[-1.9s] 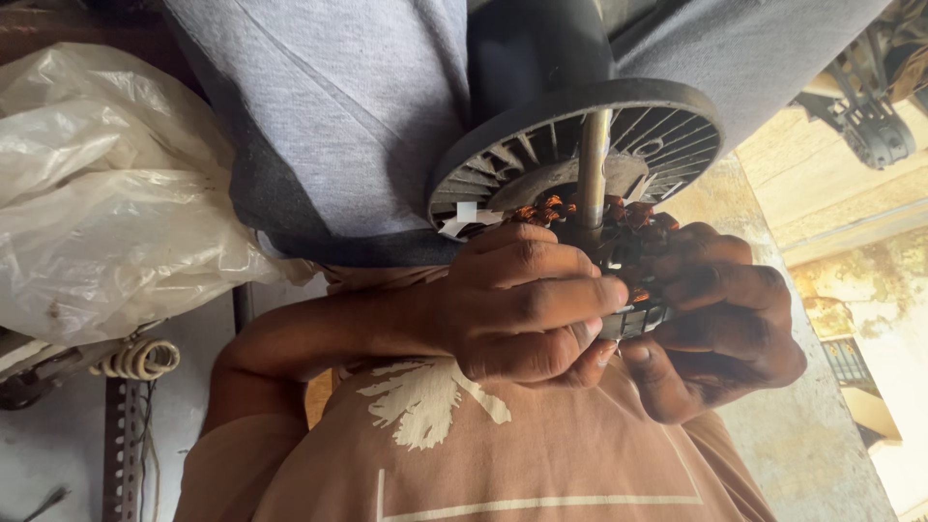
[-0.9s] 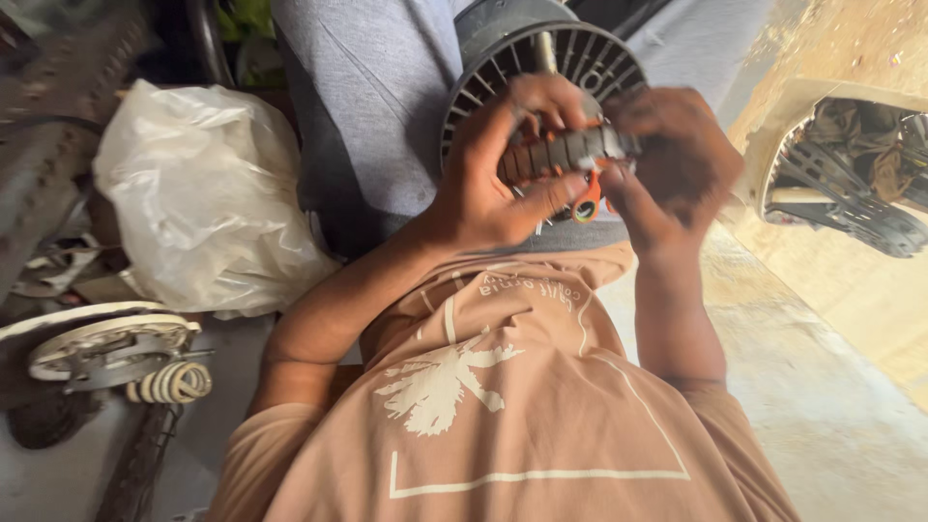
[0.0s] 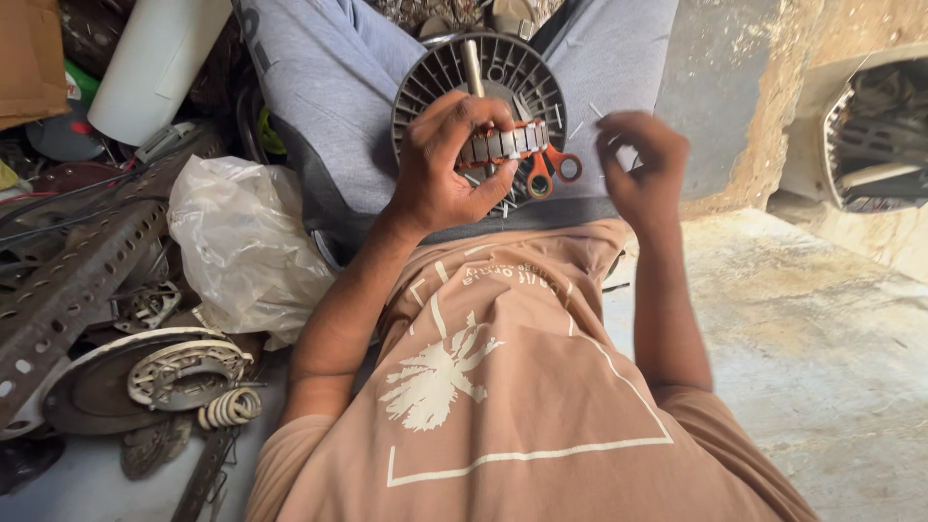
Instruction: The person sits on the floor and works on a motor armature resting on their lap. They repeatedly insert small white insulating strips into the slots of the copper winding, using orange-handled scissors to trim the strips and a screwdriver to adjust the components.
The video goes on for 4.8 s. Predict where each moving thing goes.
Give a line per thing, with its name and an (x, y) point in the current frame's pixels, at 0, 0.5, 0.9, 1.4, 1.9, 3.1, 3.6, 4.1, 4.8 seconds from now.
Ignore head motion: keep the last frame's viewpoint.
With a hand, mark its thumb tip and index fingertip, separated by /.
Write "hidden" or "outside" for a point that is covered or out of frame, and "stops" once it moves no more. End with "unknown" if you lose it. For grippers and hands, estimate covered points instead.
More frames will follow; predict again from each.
copper-wound motor armature with steel shaft: (493, 142) (507, 132) (515, 113) (516, 147) (492, 200) (444, 162) (450, 166) (449, 169) (442, 158)
blue-handled screwdriver: hidden hidden hidden hidden hidden (555, 84) (548, 97) (546, 93) (537, 63)
left hand: (510, 159)/(501, 126) (510, 165)/(488, 134) (513, 165)/(486, 121) (489, 179)/(461, 126) (469, 221)/(445, 170) (456, 209)/(458, 147) (461, 216)/(462, 152) (461, 215)/(464, 152) (454, 196)/(439, 160)
right hand: (598, 143)/(599, 118) (562, 157)/(566, 137) (703, 77)/(712, 61) (731, 66)/(739, 58) outside (527, 111)/(551, 63) (498, 113)/(539, 102) (505, 146)/(516, 94) (505, 86)/(534, 68)

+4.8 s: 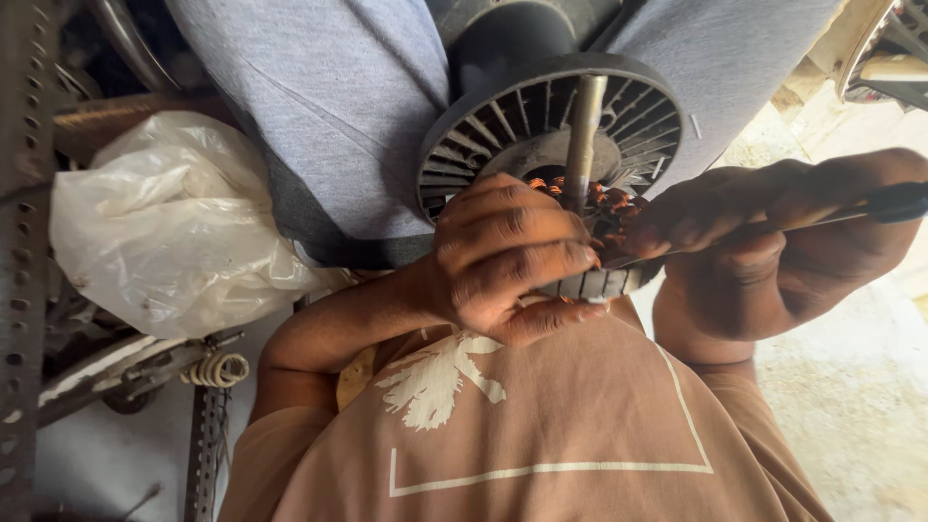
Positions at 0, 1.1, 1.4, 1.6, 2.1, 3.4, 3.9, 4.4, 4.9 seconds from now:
copper-wound motor armature with steel shaft: (583, 244) (578, 225) (589, 251) (588, 265) (590, 285) (584, 280) (600, 274) (630, 273) (624, 280)
blue-handled screwdriver: (826, 218) (845, 298) (836, 300) (829, 298) (854, 295) (826, 324) (919, 264) (705, 147) (705, 147)
small white insulating strip: hidden hidden hidden hidden hidden hidden hidden (686, 245) (673, 273)
left hand: (602, 319)/(585, 260) (593, 322)/(604, 256) (600, 328)/(621, 244) (604, 337)/(626, 245) (608, 343)/(620, 254) (610, 340)/(623, 247) (608, 304)/(627, 275) (619, 281)/(627, 281) (608, 305)/(601, 316)
right hand: (753, 231)/(798, 189) (712, 295)/(734, 266) (757, 301)/(754, 259) (767, 317)/(749, 263) (752, 293)/(756, 246) (721, 311)/(758, 280) (794, 257)/(905, 228) (661, 207)/(678, 217) (666, 324)/(716, 340)

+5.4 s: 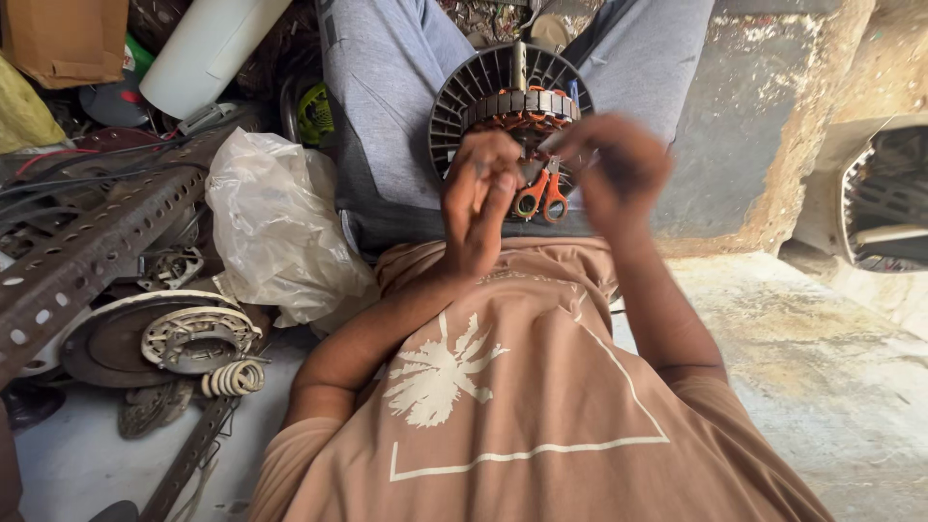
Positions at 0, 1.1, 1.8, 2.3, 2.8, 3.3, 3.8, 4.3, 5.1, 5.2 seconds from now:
copper-wound motor armature with steel shaft: (519, 110) (532, 100) (535, 105) (536, 109) (539, 108) (535, 94) (523, 108) (516, 98) stops
small white insulating strip: (548, 145) (574, 124) (560, 122) (552, 122) (552, 119) (547, 107) (537, 140) (532, 160) hidden hidden
left hand: (512, 178)/(521, 166) (533, 132)/(521, 90) (530, 138)/(539, 127) (532, 139)/(544, 131) (536, 144)/(547, 128) (537, 132)/(541, 97) (528, 137)/(502, 51) (532, 154)/(489, 65) (537, 147)/(491, 60) (540, 152)/(490, 61)
right hand: (573, 142)/(577, 134) (585, 117)/(593, 123) (578, 119)/(577, 126) (558, 122)/(571, 125) (573, 133)/(561, 118) (558, 123)/(554, 109) (536, 145)/(556, 132) (540, 161)/(554, 153) (545, 149)/(570, 126) (545, 146)/(573, 115)

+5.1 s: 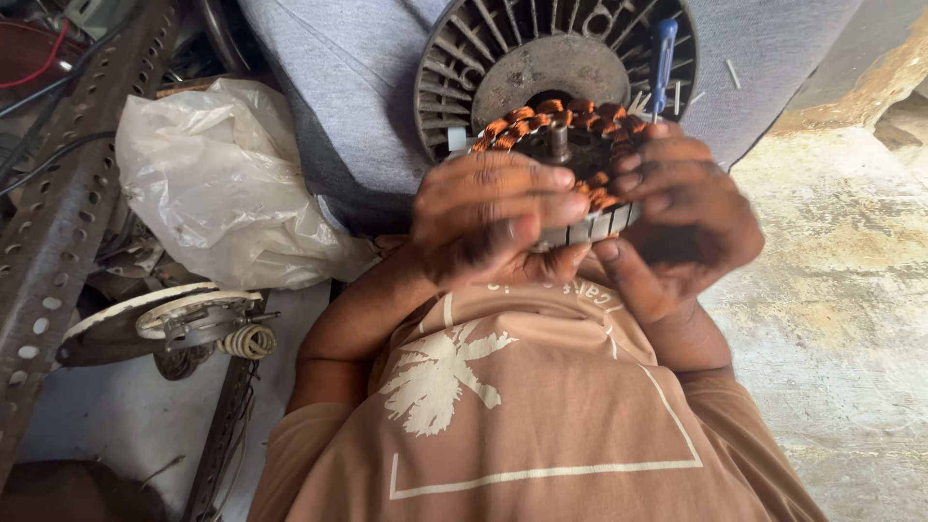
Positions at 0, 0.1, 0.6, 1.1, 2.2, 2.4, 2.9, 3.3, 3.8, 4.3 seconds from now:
copper-wound motor armature with steel shaft: (563, 171) (564, 187) (579, 205) (556, 182) (579, 147) stops
orange-handled scissors: (597, 192) (597, 192) (597, 192) (597, 192) (597, 192) (615, 190) (628, 197) (624, 214) (581, 286) (580, 305)
small white insulating strip: hidden hidden hidden hidden hidden (511, 137) (511, 137) (504, 155) (542, 182) (565, 195)
left hand: (590, 246)/(530, 209) (595, 258)/(529, 221) (523, 260)/(497, 227) (611, 242)/(620, 147) (452, 166)/(430, 148) (463, 172)/(445, 154) (500, 204)/(476, 179) (494, 230)/(490, 225) (527, 272)/(525, 262) (544, 298)/(525, 289)
right hand: (602, 238)/(647, 202) (602, 244)/(657, 197) (622, 255)/(644, 204) (641, 221)/(640, 182) (582, 209)/(598, 187) (599, 225)/(609, 199) (596, 230)/(628, 219) (601, 218)/(649, 188) (574, 294)/(575, 260) (574, 329)/(575, 284)

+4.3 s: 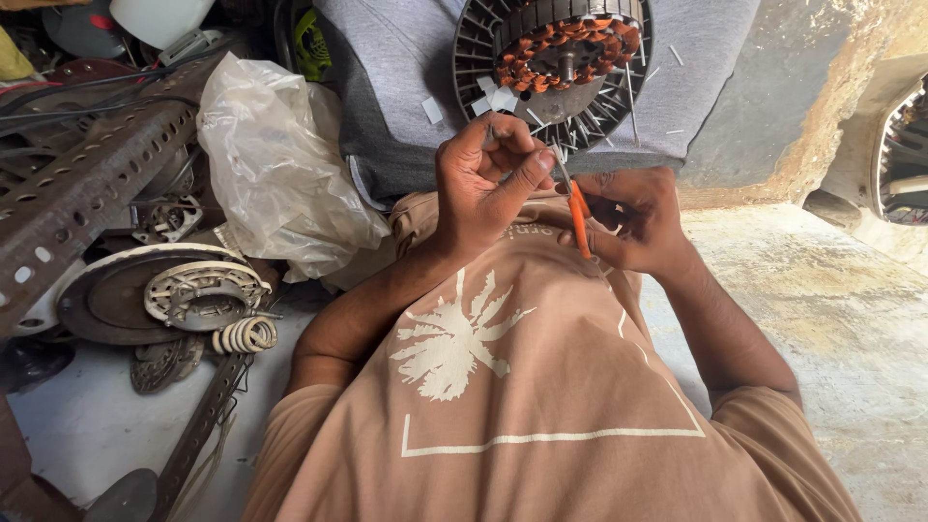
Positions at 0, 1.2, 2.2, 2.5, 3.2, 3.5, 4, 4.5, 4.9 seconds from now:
copper-wound motor armature with steel shaft: (568, 41) (568, 41) (568, 41) (568, 41) (568, 41) (568, 41) (568, 41) (568, 41) (523, 60)
orange-handled scissors: (574, 200) (551, 136) stops
small white insulating strip: (555, 155) (566, 175) (544, 186) (550, 187) (569, 174) (574, 180) (554, 175) (585, 169) (608, 138)
left hand: (544, 157)/(528, 150) (556, 175)/(529, 145) (561, 199)/(545, 173) (549, 186)/(552, 171) (575, 176)/(573, 175) (579, 178)/(575, 175) (568, 167)/(556, 163) (510, 94)/(481, 42) (522, 90)/(501, 36)
right hand: (572, 233)/(568, 184) (581, 168)/(578, 161) (569, 196)/(569, 193) (567, 192)/(576, 183) (589, 180)/(590, 168) (590, 182)/(590, 174) (581, 167)/(574, 161) (575, 137)/(586, 132) (578, 66)/(595, 69)

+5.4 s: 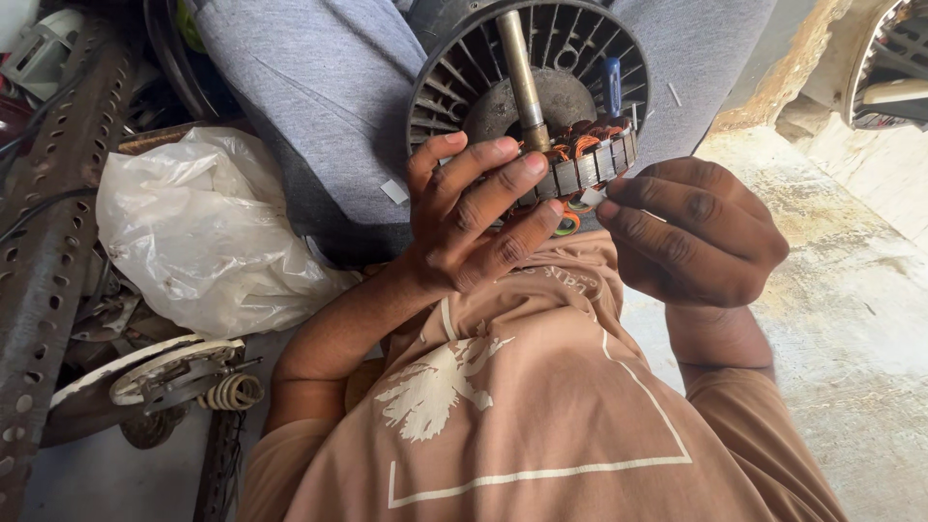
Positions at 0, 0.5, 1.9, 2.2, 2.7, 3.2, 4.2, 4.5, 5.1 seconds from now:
copper-wound motor armature with steel shaft: (558, 164) (553, 159) (551, 161) (553, 163) (551, 163) (537, 161) (504, 140) (508, 142) (567, 143)
left hand: (553, 213)/(559, 208) (554, 212)/(560, 207) (548, 204)/(560, 211) (549, 206)/(561, 211) (555, 204)/(565, 207) (552, 230)/(538, 205) (525, 200)/(500, 164) (536, 207)/(473, 152) (406, 194)/(388, 170)
right hand: (604, 189)/(612, 197) (598, 184)/(602, 192) (607, 191)/(610, 199) (598, 187)/(607, 196) (574, 196)/(593, 191) (548, 206)/(569, 202) (558, 207)/(578, 178) (556, 203)/(547, 147) (629, 204)/(644, 173)

